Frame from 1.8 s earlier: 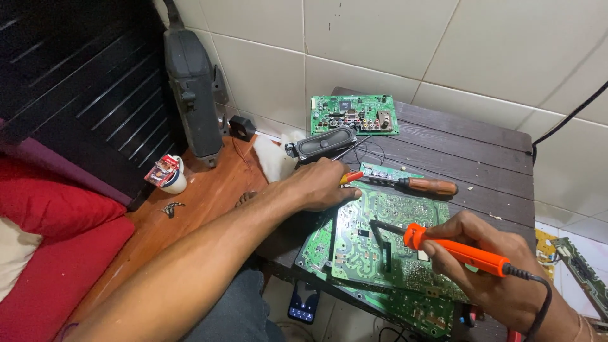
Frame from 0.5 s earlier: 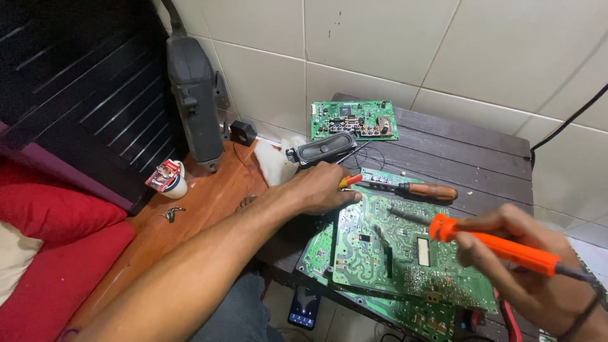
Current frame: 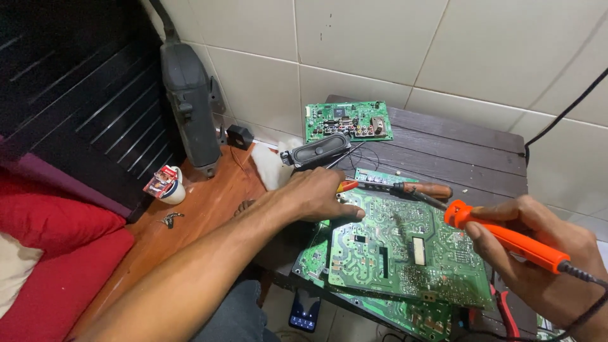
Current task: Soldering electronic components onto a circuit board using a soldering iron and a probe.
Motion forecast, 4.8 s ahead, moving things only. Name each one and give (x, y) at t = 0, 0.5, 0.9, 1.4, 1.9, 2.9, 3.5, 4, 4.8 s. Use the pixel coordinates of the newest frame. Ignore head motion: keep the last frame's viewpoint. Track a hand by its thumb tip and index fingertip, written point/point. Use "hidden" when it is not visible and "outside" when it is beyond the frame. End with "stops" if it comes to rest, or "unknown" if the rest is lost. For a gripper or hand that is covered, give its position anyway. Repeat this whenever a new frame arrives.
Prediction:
orange soldering iron: (485, 228) (498, 225) (555, 215) (569, 234) (523, 256) (544, 245) (535, 247) (530, 245) (529, 243)
large notched green circuit board: (407, 245) (413, 245) (428, 245) (437, 249) (433, 249) (430, 248) stops
probe with red and yellow handle: (347, 186) (350, 180) (357, 170) (362, 173) stops
left hand: (364, 216)/(339, 196) (370, 211)/(348, 191) (381, 204)/(362, 181) (387, 205)/(355, 180) stops
right hand: (473, 229)/(479, 223) (484, 229)/(492, 222) (540, 215)/(553, 201) (557, 234)/(571, 221) (512, 259)/(516, 242) (528, 243)/(540, 240) (522, 242)/(532, 240) (517, 242)/(529, 240) (515, 237)/(527, 240)

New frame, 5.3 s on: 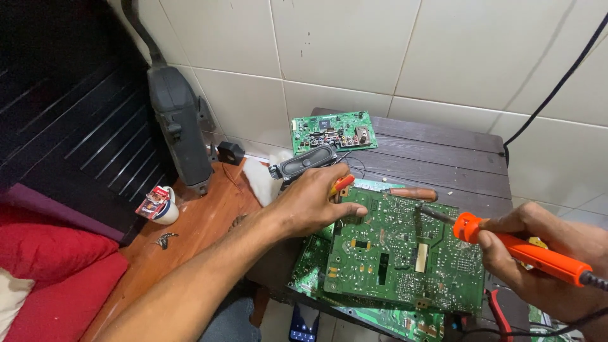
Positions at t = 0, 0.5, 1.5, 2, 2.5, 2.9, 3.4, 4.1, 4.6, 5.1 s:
orange soldering iron: (496, 240) (521, 240) (492, 241) (480, 248) (467, 250) (469, 251) (477, 245) (479, 239) (507, 232) (498, 236)
right hand: (483, 232)/(492, 236) (513, 243)/(524, 234) (476, 236)/(487, 239) (466, 252)/(470, 249) (473, 267)/(463, 267) (468, 262)/(462, 264) (466, 246)/(470, 242) (466, 237)/(477, 239) (494, 224)/(492, 229) (485, 229)/(486, 237)

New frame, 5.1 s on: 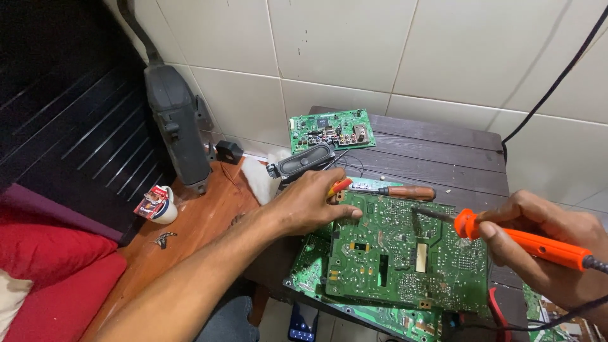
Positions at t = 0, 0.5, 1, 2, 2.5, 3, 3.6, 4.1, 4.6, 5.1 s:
right hand: (484, 227)/(485, 235) (485, 230)/(487, 238) (484, 229)/(490, 240) (495, 229)/(495, 234) (493, 233)/(494, 239) (480, 237)/(490, 243) (492, 234)/(493, 239) (489, 235)/(495, 240) (485, 234)/(494, 244) (484, 232)/(491, 242)

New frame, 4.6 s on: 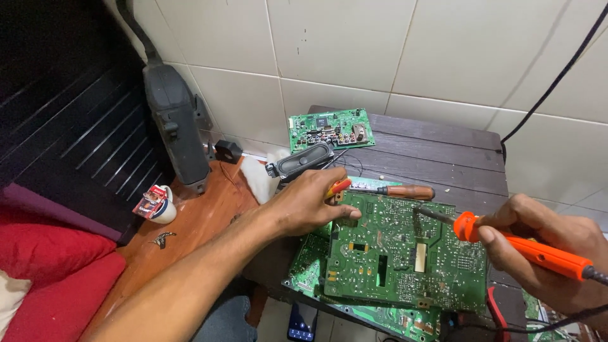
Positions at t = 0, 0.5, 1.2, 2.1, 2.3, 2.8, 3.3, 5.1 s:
orange soldering iron: (496, 238) (494, 237) (493, 237) (492, 238) (482, 239) (546, 209) (547, 189) outside
probe with red and yellow handle: (339, 187) (338, 187) (337, 188) (338, 187) (338, 189) (335, 189) (334, 186) (314, 194)
left hand: (361, 217)/(331, 197) (360, 217)/(332, 198) (358, 216)/(330, 197) (359, 217)/(332, 197) (359, 216)/(328, 197) (353, 213)/(331, 200) (350, 210)/(339, 184) (317, 197)/(311, 196)
right hand: (484, 233)/(494, 243) (484, 231)/(490, 241) (482, 232)/(492, 240) (481, 230)/(498, 242) (469, 239)/(476, 239) (544, 205)/(537, 196) (540, 178)/(535, 174) outside

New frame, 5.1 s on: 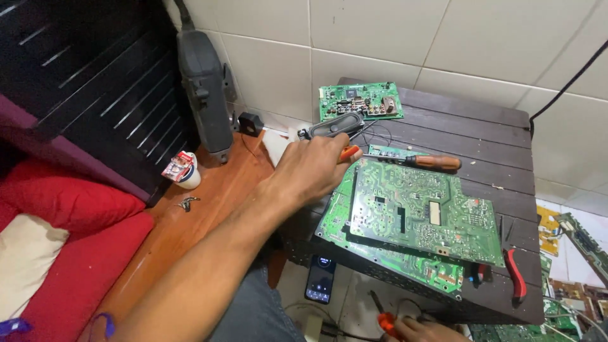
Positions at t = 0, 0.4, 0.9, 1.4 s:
probe with red and yellow handle: (349, 153) (360, 150) (350, 139) (362, 115)
left hand: (353, 155)/(345, 155) (369, 148)/(351, 152) (367, 134)/(341, 144) (387, 106)/(359, 131)
right hand: outside/(390, 330) (367, 303)/(361, 287) unknown

